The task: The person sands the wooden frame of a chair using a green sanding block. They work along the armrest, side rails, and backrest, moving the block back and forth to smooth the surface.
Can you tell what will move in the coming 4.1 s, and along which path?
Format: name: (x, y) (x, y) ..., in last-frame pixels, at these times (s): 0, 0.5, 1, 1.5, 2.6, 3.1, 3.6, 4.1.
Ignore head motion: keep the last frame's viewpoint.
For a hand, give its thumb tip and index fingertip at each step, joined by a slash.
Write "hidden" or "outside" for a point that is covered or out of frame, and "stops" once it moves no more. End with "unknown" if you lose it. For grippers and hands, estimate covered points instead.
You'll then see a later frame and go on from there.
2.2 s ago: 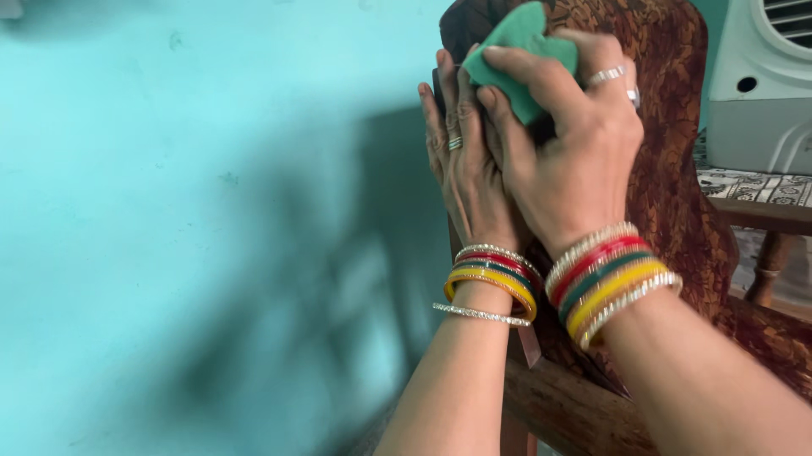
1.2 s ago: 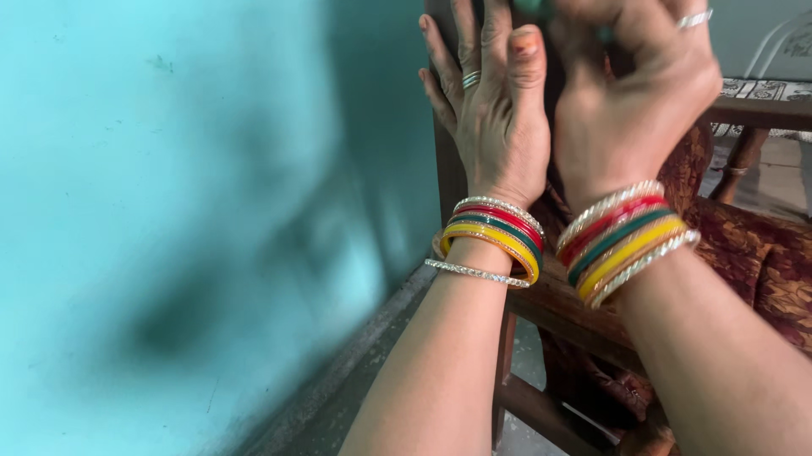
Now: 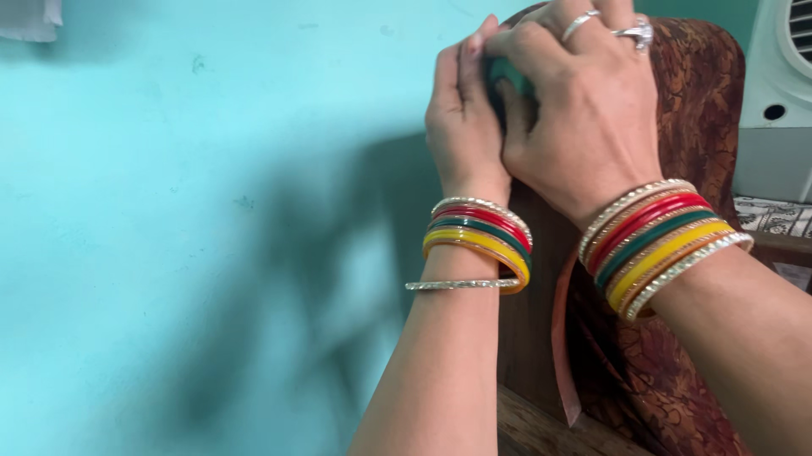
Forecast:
green sanding block: (509, 77) (496, 100) (484, 218) (475, 335) (566, 390) (581, 361) (587, 301) (586, 271)
left hand: (473, 43)/(496, 26) (469, 89)/(476, 75) (461, 221)/(476, 218) (472, 336)/(462, 312) (533, 379)/(536, 362) (543, 330)/(499, 293) (538, 284)/(493, 246) (538, 239)/(493, 173)
right hand: (516, 85)/(500, 54) (490, 158)/(483, 119) (484, 268)/(468, 253) (487, 360)/(467, 343) (551, 400)/(552, 365) (556, 361)/(572, 332) (564, 304)/(584, 284) (560, 268)/(580, 266)

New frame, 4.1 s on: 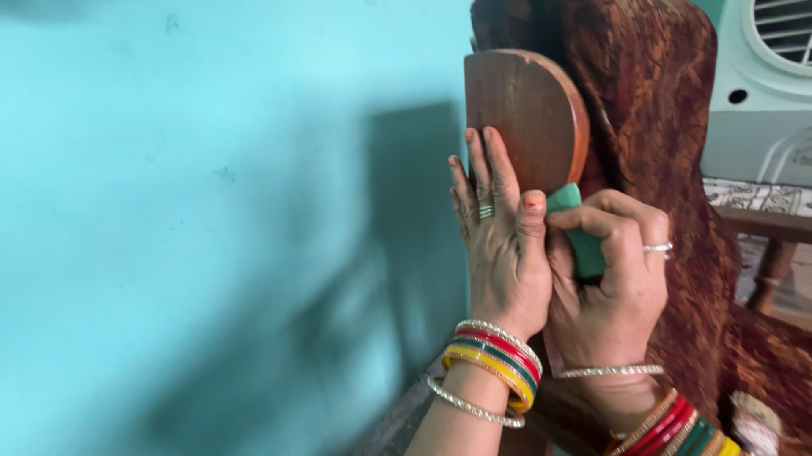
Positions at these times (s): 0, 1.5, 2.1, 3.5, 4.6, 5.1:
green sanding block: (577, 231) (505, 35) (575, 135) (591, 115) (554, 344) (550, 353)
left hand: (536, 197)/(488, 130) (488, 92)/(461, 26) (578, 77)/(564, 42) (559, 96)/(537, 40) (511, 350)/(526, 327) (500, 338)/(510, 318)
right hand: (551, 228)/(572, 225) (505, 55)/outside (548, 135)/(582, 91) (551, 118)/(572, 106) (543, 359)/(542, 331) (548, 361)/(537, 340)

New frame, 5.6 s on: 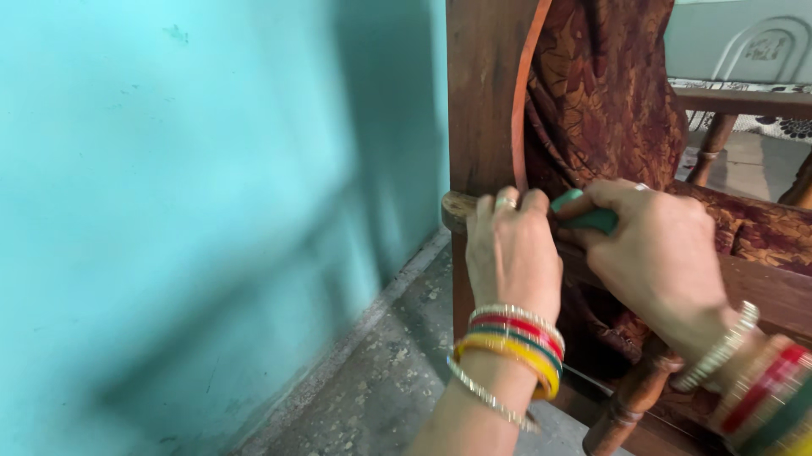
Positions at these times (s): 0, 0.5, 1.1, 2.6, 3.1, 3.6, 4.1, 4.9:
green sanding block: (584, 214) (579, 209) (567, 209) outside outside outside hidden hidden
left hand: (532, 228)/(539, 211) (546, 233)/(531, 195) (525, 220)/(522, 195) (779, 331)/(795, 275) outside/(810, 307) outside outside outside
right hand: (572, 227)/(565, 204) (564, 227)/(564, 204) (556, 221)/(554, 199) outside outside outside unknown

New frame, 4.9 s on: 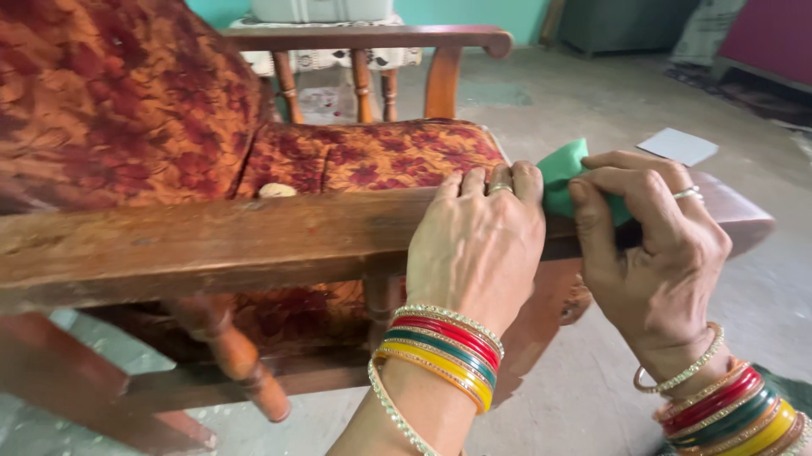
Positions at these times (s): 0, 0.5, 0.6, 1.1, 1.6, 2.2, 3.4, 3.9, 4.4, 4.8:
green sanding block: (579, 181) (627, 203) (634, 202) (642, 202) (633, 177) (681, 188) (697, 168) (708, 212) (588, 207) (482, 206)
left hand: (516, 218)/(514, 163) (561, 252)/(548, 185) (568, 252)/(559, 183) (578, 225)/(579, 186) (567, 185)/(556, 181) (550, 216)/(556, 183) (641, 257)/(613, 171) (615, 194)/(602, 171) (527, 241)/(494, 169) (460, 272)/(416, 192)
right hand: (579, 188)/(591, 183) (594, 201)/(623, 205) (597, 190)/(635, 194) (613, 185)/(611, 178) (607, 170)/(614, 161) (661, 170)/(678, 164) (685, 161)/(680, 167) (685, 199)/(702, 181) (567, 201)/(585, 184) (458, 205)/(478, 189)

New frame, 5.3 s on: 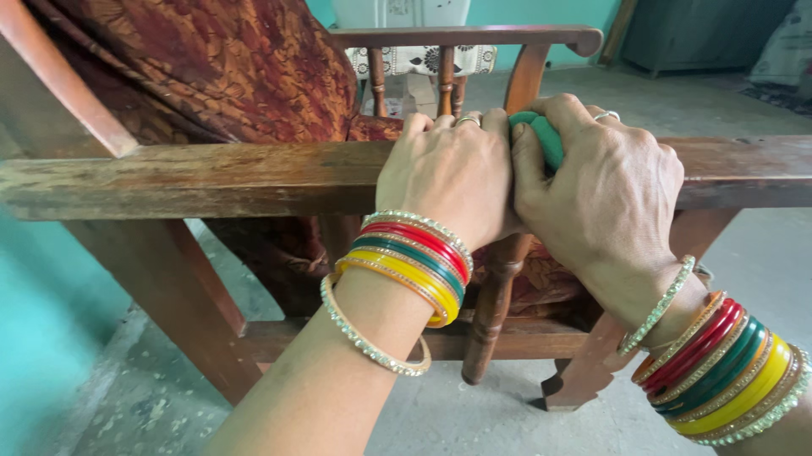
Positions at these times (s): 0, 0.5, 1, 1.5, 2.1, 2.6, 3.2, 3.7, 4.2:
green sanding block: (539, 136) (383, 143) (224, 156) (160, 130) (185, 137) (338, 137) hidden hidden outside
left hand: (509, 175)/(489, 138) (331, 157)/(341, 134) (174, 188)/(192, 133) (144, 177)/(72, 79) (184, 193)/(165, 124) (296, 183)/(314, 124) (470, 193)/(483, 131) (639, 191)/(662, 124) (782, 166)/(794, 119)
right hand: (521, 130)/(540, 119) (366, 138)/(396, 133) (209, 157)/(249, 154) (119, 150)/(169, 153) (154, 161)/(195, 167) (312, 156)/(342, 171) (509, 167)/(506, 163) (704, 167)/(688, 161) outside

